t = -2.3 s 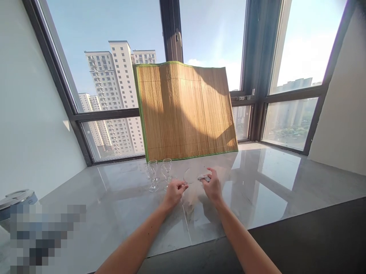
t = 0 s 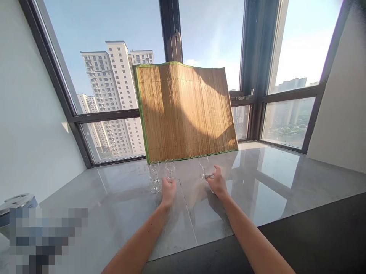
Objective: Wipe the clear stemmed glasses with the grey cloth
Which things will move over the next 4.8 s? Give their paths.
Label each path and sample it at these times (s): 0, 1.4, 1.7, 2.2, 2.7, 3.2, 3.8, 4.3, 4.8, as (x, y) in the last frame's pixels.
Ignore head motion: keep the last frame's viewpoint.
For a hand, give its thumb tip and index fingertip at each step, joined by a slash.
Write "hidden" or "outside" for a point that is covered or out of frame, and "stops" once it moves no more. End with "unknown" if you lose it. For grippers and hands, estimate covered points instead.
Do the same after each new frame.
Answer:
grey cloth: (211, 180) (204, 189) (209, 184) (210, 191) (210, 192) (211, 193) (216, 197) (219, 192) (216, 195)
clear stemmed glass: (170, 171) (187, 181) (194, 185) (198, 191) (189, 184) (187, 183) (195, 179) (200, 179) (207, 174)
left hand: (173, 180)/(170, 176) (193, 188)/(193, 183) (191, 192)/(192, 184) (194, 196)/(197, 191) (192, 189)/(190, 189) (190, 187)/(190, 189) (193, 190)/(192, 184) (196, 198)/(201, 193) (202, 195)/(205, 194)
right hand: (209, 177)/(214, 167) (200, 187)/(203, 173) (207, 183)/(210, 171) (207, 191)/(204, 177) unknown

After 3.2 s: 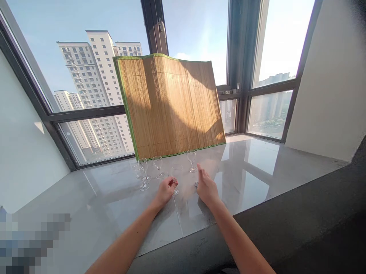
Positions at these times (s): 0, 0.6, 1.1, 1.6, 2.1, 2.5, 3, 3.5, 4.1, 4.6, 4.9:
grey cloth: (197, 186) (202, 190) (205, 185) (202, 188) (203, 192) (202, 193) (201, 186) (196, 181) (187, 183) (190, 188) (190, 186)
clear stemmed glass: (174, 179) (181, 174) (186, 173) (192, 168) (196, 165) stops
clear stemmed glass: (141, 175) (141, 175) (141, 175) (141, 175) (141, 175) (141, 175) (146, 172) (170, 175) (181, 188) stops
left hand: (178, 182)/(178, 184) (181, 185)/(180, 179) (183, 192)/(188, 187) (189, 189)/(192, 187) (183, 184)/(187, 181) (138, 183)/(128, 178) (150, 177)/(151, 177) (172, 180)/(173, 176) (173, 185)/(178, 186) stops
right hand: (202, 182)/(197, 165) (205, 195)/(198, 176) (212, 189)/(203, 173) (204, 185)/(202, 175) (207, 189)/(200, 180) (205, 194)/(199, 182) (208, 193)/(197, 181) (201, 188)/(195, 171) (195, 184)/(187, 171) (195, 190)/(188, 174) (187, 188)/(188, 171)

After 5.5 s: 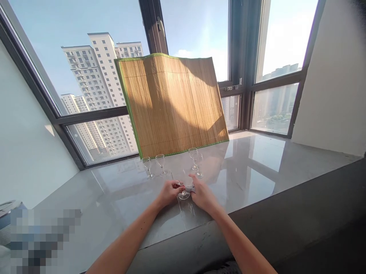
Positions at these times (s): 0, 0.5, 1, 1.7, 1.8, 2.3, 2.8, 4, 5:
grey cloth: (189, 189) (215, 170) (220, 167) (222, 166) (222, 166) (207, 172) (189, 192) (192, 185) (198, 181)
clear stemmed glass: (183, 191) (184, 182) (202, 174) (206, 168) (206, 168) (203, 166) stops
clear stemmed glass: (160, 164) (160, 164) (160, 164) (160, 164) (160, 164) (160, 164) (161, 165) (183, 173) (192, 174)
left hand: (186, 188)/(185, 190) (187, 188)/(187, 189) (206, 184)/(205, 175) (207, 177)/(204, 172) (207, 177)/(204, 172) (161, 169)/(162, 168) (165, 170)/(161, 165) (179, 176)/(181, 175) (187, 178)/(189, 180)
right hand: (194, 192)/(188, 177) (210, 170)/(214, 160) (216, 168)/(220, 159) (218, 166)/(222, 158) (218, 167)/(222, 158) (205, 173)/(205, 161) (194, 194)/(186, 180) (200, 188)/(196, 172) (203, 183)/(200, 168)

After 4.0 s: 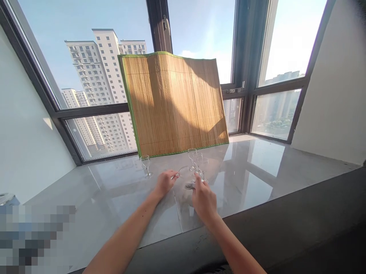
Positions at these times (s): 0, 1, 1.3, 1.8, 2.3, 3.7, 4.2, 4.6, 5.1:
grey cloth: (190, 186) (197, 182) (201, 178) (197, 186) (204, 176) (191, 189) (189, 192) (193, 184) (206, 181)
clear stemmed glass: (182, 174) (191, 174) (188, 175) (190, 181) (185, 179) (182, 161) stops
clear stemmed glass: (146, 165) (146, 165) (146, 165) (146, 165) (146, 165) (146, 163) (149, 162) (187, 176) (195, 182)
left hand: (177, 176)/(180, 175) (186, 179)/(188, 180) (182, 178)/(184, 177) (185, 185)/(187, 187) (187, 183)/(186, 184) (148, 167)/(145, 166) (153, 166)/(152, 168) (181, 177)/(184, 174) (185, 179)/(189, 179)
right hand: (199, 189)/(196, 173) (202, 184)/(200, 169) (206, 179)/(208, 164) (203, 187)/(196, 170) (205, 176)/(207, 162) (190, 195)/(193, 172) (193, 195)/(188, 182) (198, 188)/(192, 173) (210, 183)/(205, 168)

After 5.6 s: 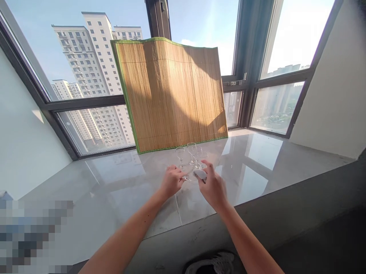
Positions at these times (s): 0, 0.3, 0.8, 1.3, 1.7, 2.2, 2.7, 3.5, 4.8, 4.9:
grey cloth: (200, 175) (204, 176) (208, 170) (200, 177) (200, 177) (223, 167) (215, 172) stops
clear stemmed glass: (181, 156) (181, 156) (181, 156) (181, 156) (181, 156) (181, 156) (181, 156) (181, 158) (144, 169) (144, 169)
clear stemmed glass: (190, 174) (193, 174) (188, 172) (184, 170) (187, 169) (187, 166) (170, 171) (145, 161) stops
left hand: (185, 179)/(187, 179) (182, 176)/(188, 173) (189, 178)/(187, 179) (185, 176)/(184, 172) (186, 176)/(183, 178) (189, 186)/(191, 175) (177, 190)/(176, 181) (186, 178)/(184, 171) (201, 191)/(200, 178) (208, 184)/(205, 172)
right hand: (201, 176)/(202, 162) (209, 178)/(204, 164) (203, 169)/(209, 159) (202, 180)/(197, 171) (201, 179)/(198, 172) (219, 167)/(225, 162) (214, 173)/(216, 166) stops

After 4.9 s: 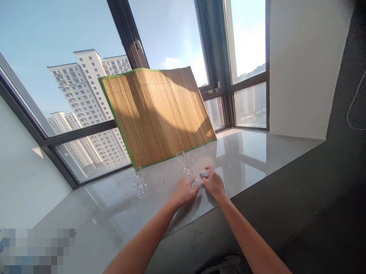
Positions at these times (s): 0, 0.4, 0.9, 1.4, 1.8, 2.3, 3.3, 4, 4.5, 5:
grey cloth: (205, 174) (205, 174) (204, 175) (205, 174) (204, 174) (204, 175) (204, 175) (204, 175) (198, 180) (193, 185)
clear stemmed glass: (181, 160) (181, 160) (181, 160) (181, 160) (181, 160) (181, 160) (182, 161) (154, 178) (148, 178) (148, 178)
clear stemmed glass: (185, 165) (185, 165) (185, 165) (185, 166) (170, 170) (148, 173) stops
clear stemmed glass: (191, 170) (172, 185) (137, 192) (136, 192) stops
left hand: (199, 187)/(196, 177) (184, 199)/(184, 193) (145, 211)/(144, 200) (195, 187)/(192, 175) (181, 183)/(179, 180) (161, 181)/(157, 180) (193, 173)/(189, 166) (167, 189)/(163, 186) (149, 202)/(149, 199) (143, 199)/(139, 197)
right hand: (205, 176)/(206, 169) (205, 176)/(206, 170) (205, 176)/(205, 171) (204, 176)/(205, 170) (204, 176)/(205, 170) (204, 176)/(205, 170) (204, 176)/(205, 171) (204, 177)/(205, 171) (196, 183)/(197, 170) (199, 184)/(195, 169)

